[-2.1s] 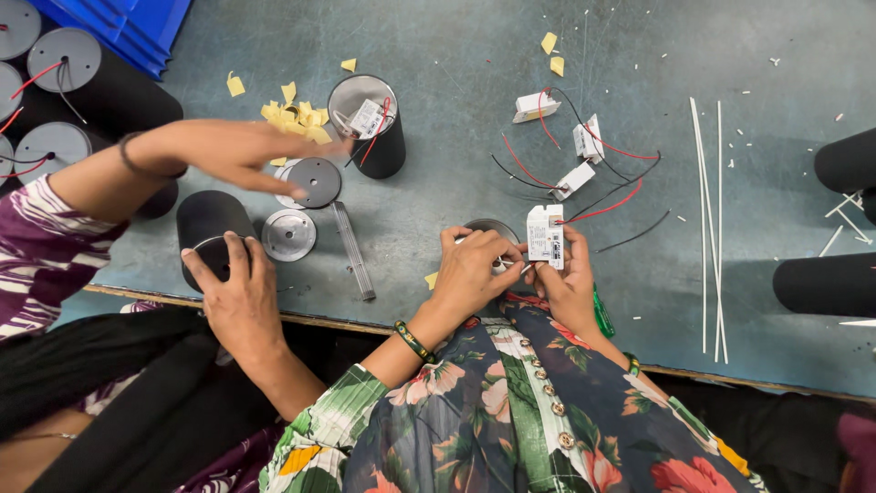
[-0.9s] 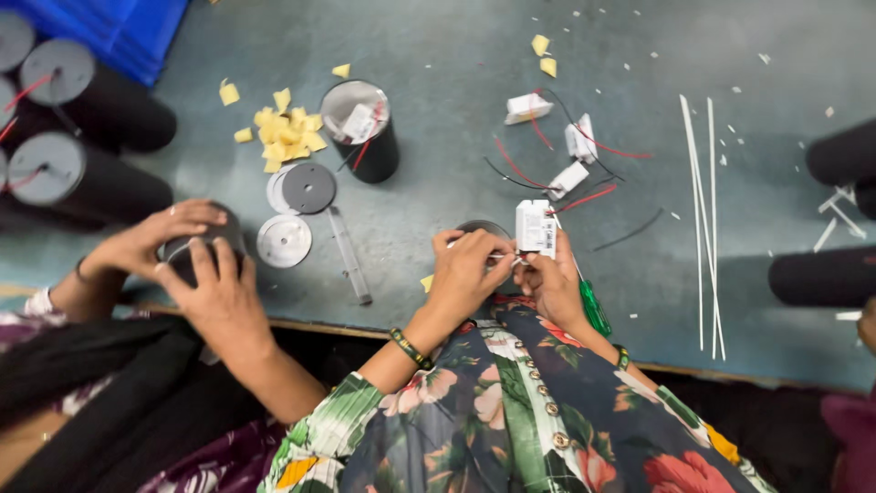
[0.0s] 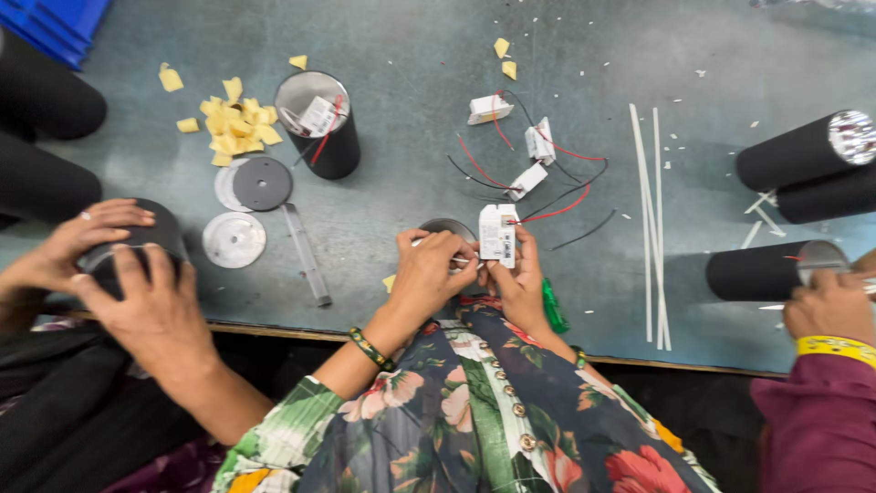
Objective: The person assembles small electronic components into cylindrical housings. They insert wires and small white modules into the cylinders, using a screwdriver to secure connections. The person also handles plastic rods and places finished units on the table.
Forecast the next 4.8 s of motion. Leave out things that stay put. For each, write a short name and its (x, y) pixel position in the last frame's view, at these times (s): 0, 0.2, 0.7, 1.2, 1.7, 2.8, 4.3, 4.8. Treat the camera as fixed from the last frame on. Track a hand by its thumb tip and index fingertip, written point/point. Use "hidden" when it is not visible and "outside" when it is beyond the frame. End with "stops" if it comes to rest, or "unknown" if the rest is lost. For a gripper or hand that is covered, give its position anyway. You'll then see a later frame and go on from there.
white driver module with red and black wires: (498, 233) (497, 233) (493, 235) (502, 224) (458, 226) (476, 232) (465, 234) (465, 225)
yellow tape backing piece: hidden hidden hidden hidden hidden (468, 230) (441, 225) hidden
left hand: (476, 263)/(466, 260) (476, 263)/(465, 260) (478, 264)/(467, 260) (482, 255)/(479, 248) (455, 234)/(437, 201) (471, 249)/(463, 240) (432, 230)/(420, 227) (339, 223)/(338, 209)
right hand: (492, 261)/(507, 225) (493, 261)/(506, 224) (491, 263)/(506, 225) (503, 252)/(504, 223) (468, 257)/(466, 210) (468, 255)/(472, 215) (459, 255)/(462, 218) (462, 247)/(470, 213)

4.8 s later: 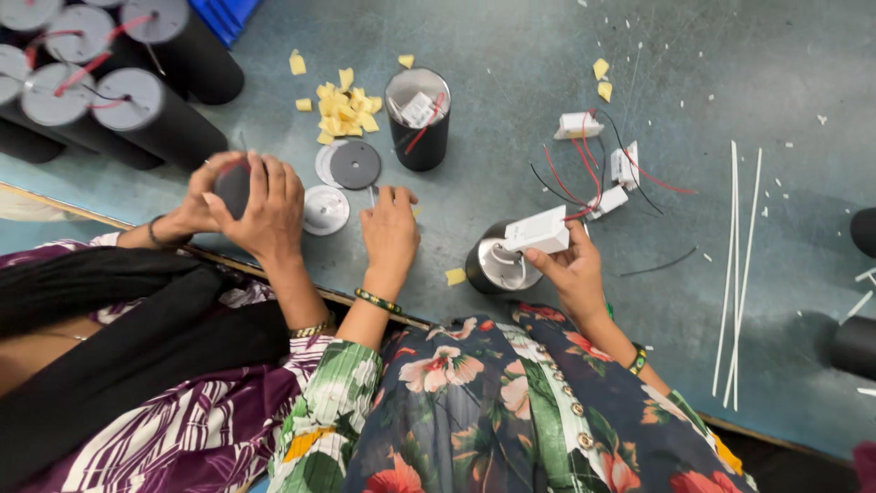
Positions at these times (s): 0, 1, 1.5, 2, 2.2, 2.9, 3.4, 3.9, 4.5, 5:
white driver module with red and black wires: (537, 231) (581, 237) (590, 234) (590, 239) (592, 244) (563, 223) (552, 219) (554, 227) (544, 235) (537, 257)
black cylindrical housing: (502, 262) (502, 262) (502, 262) (502, 262) (502, 262) (502, 262) (502, 262) (522, 241) (536, 270) (521, 261)
yellow paper scrap: (456, 277) (456, 277) (456, 277) (456, 277) (469, 264) hidden hidden hidden hidden hidden
left hand: (414, 210)/(415, 196) (453, 301)/(439, 278) (460, 306)/(451, 302) (452, 308)/(455, 303) (464, 274)/(461, 262) (356, 93)/(360, 76) (344, 64)/(353, 64) (529, 264)/(523, 235) (536, 264)/(531, 218) (521, 274)/(526, 215)
right hand: (530, 252)/(543, 221) (587, 258)/(592, 234) (595, 258)/(602, 233) (594, 258)/(601, 232) (595, 262)/(601, 232) (569, 249)/(579, 216) (558, 243)/(574, 219) (551, 244)/(590, 216) (581, 271)/(595, 236) (801, 252)/(824, 204)

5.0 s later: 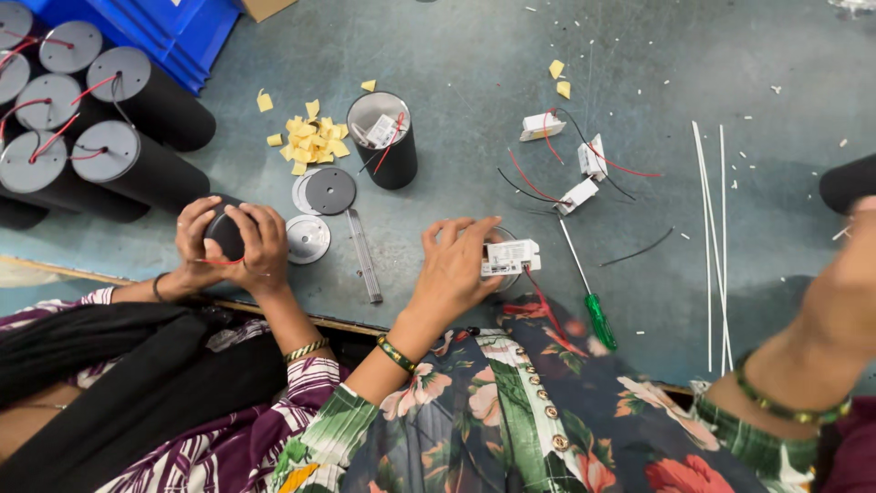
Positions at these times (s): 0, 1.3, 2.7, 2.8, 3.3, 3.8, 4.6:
white driver module with red and black wires: (509, 257) (479, 251) (475, 258) (470, 257) (490, 259) stops
green-handled screwdriver: (589, 292) (589, 292) (589, 292) (589, 292) (589, 291) (634, 263) (533, 245)
left hand: (501, 276)/(495, 217) (463, 268)/(454, 267) (426, 246)/(423, 234) (432, 247)/(429, 232) (487, 298)/(446, 214) (511, 294)/(484, 218) (502, 297)/(478, 220)
right hand: (758, 217)/(770, 166) (503, 263)/(487, 229) (496, 260)/(501, 258) (492, 259)/(495, 255) (571, 258)/(590, 249) (645, 237)/(648, 236) (524, 249)/(520, 246)

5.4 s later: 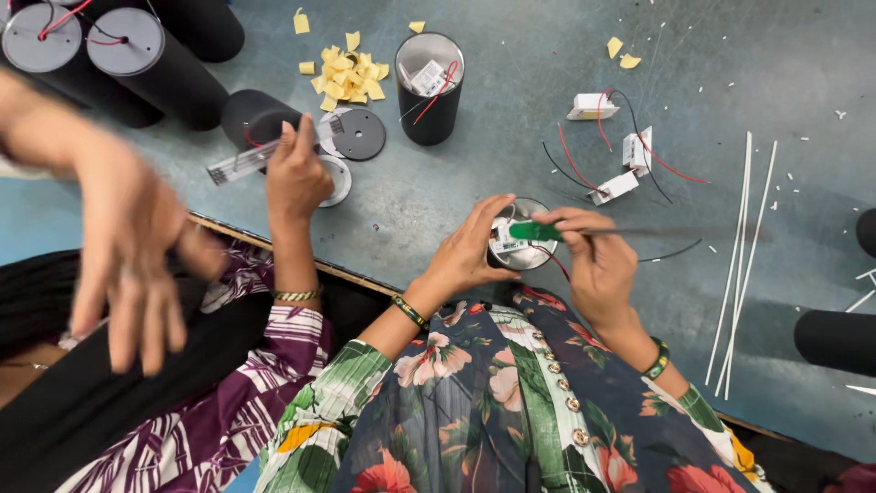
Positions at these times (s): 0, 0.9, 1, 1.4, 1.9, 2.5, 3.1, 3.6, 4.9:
white driver module with red and black wires: (512, 237) (512, 237) (512, 237) (512, 237) (512, 237) (512, 237) (512, 237) (502, 239) (486, 227)
black cylindrical housing: (520, 237) (518, 237) (518, 237) (521, 237) (523, 239) (517, 240) (520, 239) (497, 241) (482, 233)
green-handled screwdriver: (582, 231) (570, 224) (567, 222) (588, 227) (613, 232) (549, 215) (590, 231) (621, 242) (628, 281)
left hand: (517, 280)/(510, 196) (516, 281)/(511, 199) (517, 280)/(512, 199) (518, 278)/(513, 198) (519, 282)/(514, 201) (519, 280)/(514, 200) (516, 280)/(512, 198) (506, 280)/(500, 201) (478, 252)/(481, 198)
right hand: (550, 233)/(543, 228) (550, 225)/(543, 223) (551, 229)/(547, 224) (634, 198)/(606, 240) (612, 211)/(595, 248) (543, 179)/(543, 220) (575, 211)/(554, 221) (667, 199)/(642, 237) (532, 265)/(548, 249)

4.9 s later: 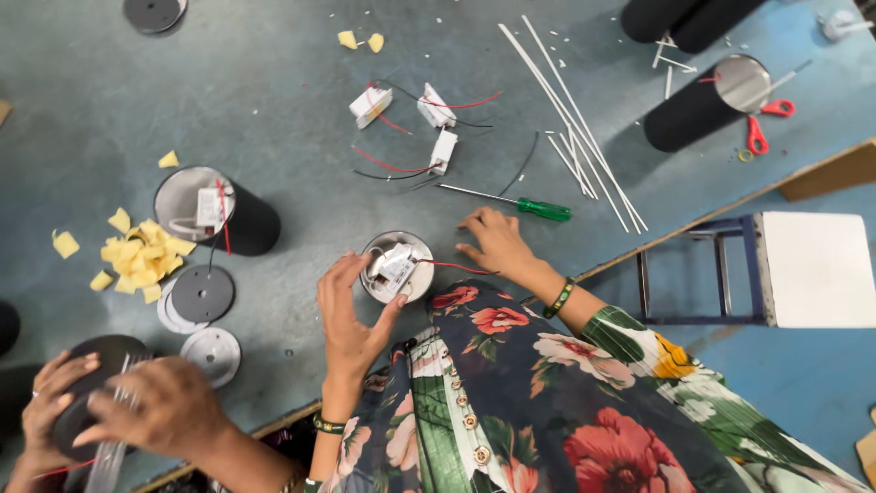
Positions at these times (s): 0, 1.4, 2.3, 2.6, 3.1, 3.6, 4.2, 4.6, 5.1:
white driver module with red and black wires: (396, 267) (463, 242) (465, 235) (396, 245) (411, 241) stops
black cylindrical housing: (398, 270) (466, 245) (462, 241) (395, 247) (404, 246) stops
black cylindrical housing: (708, 103) (778, 79) (617, 207) (602, 216) stops
thin white plastic tube: (575, 159) (575, 159) (575, 159) (575, 159) (585, 163) (598, 152) (626, 123) (601, 124) (600, 123)
left hand: (405, 299)/(368, 260) (648, 248)/(629, 226) (489, 254)/(477, 248) (422, 266)/(410, 266) (461, 264)/(452, 258) (538, 258)/(529, 245) (573, 204)/(561, 201) (581, 201)/(574, 197) (581, 198)/(573, 195)
right hand: (460, 250)/(461, 228) (745, 108)/(765, 98) (614, 189)/(604, 169) (610, 160)/(609, 154) (585, 172)/(601, 169) (606, 150)/(606, 149) (633, 139)/(620, 139) (612, 144)/(601, 142) (610, 139)/(598, 138)

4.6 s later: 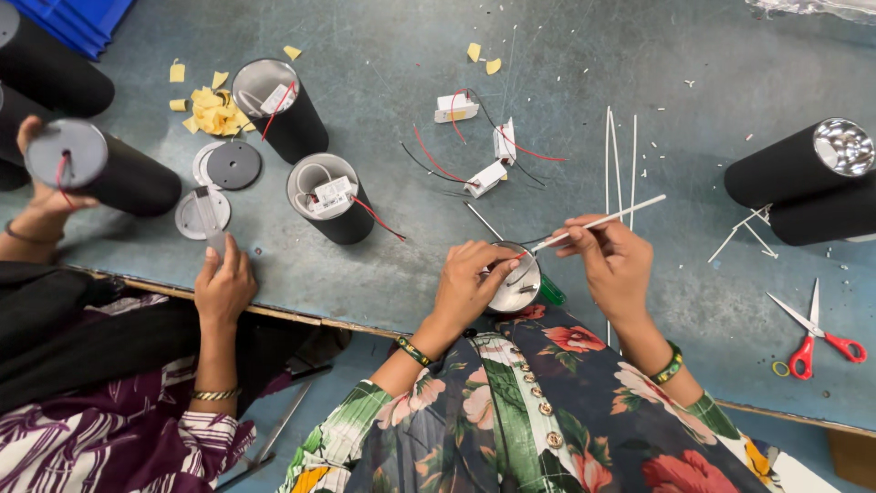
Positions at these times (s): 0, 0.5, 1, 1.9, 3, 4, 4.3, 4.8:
thin white plastic tube: (600, 220) (600, 218) (596, 221) (604, 229) (573, 245) (540, 276) (546, 258) hidden
left hand: (517, 264)/(515, 258) (520, 262)/(516, 257) (519, 263)/(514, 257) (522, 269)/(517, 263) (519, 276)/(519, 247) (503, 270)/(496, 267) (499, 268)/(499, 245) (506, 250)/(505, 239)
right hand: (576, 228)/(570, 223) (578, 224)/(572, 219) (574, 227)/(568, 222) (576, 234)/(578, 233) (547, 252)/(547, 246) (513, 272)/(514, 261) (511, 260)/(513, 253) (518, 251)/(513, 238)

